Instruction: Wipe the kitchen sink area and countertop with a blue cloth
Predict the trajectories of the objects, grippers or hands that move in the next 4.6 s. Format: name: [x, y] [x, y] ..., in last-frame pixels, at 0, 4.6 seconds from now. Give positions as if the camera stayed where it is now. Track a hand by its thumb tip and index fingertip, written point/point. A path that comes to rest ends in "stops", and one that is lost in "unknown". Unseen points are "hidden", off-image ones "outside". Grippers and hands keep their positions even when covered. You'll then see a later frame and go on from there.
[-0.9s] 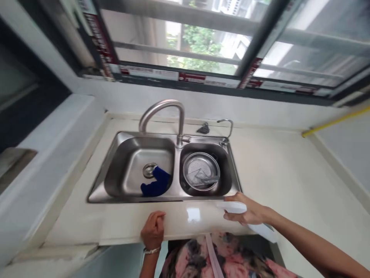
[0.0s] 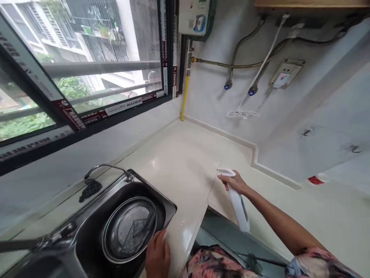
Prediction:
left hand: [164, 242]/[165, 231] [177, 236]/[173, 227]

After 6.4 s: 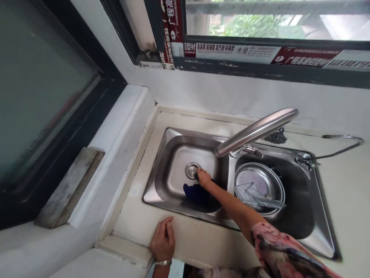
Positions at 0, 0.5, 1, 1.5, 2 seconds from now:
right hand: [199, 180]/[196, 172] [192, 178]/[191, 173] [192, 173]/[191, 170] [190, 173]/[191, 169] [202, 199]/[202, 194]

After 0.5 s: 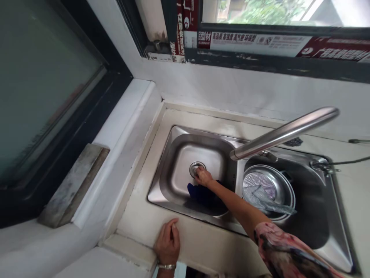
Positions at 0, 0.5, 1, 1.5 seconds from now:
right hand: [197, 177]/[196, 173] [197, 172]/[196, 169] [195, 172]/[196, 168] [207, 200]/[208, 194]

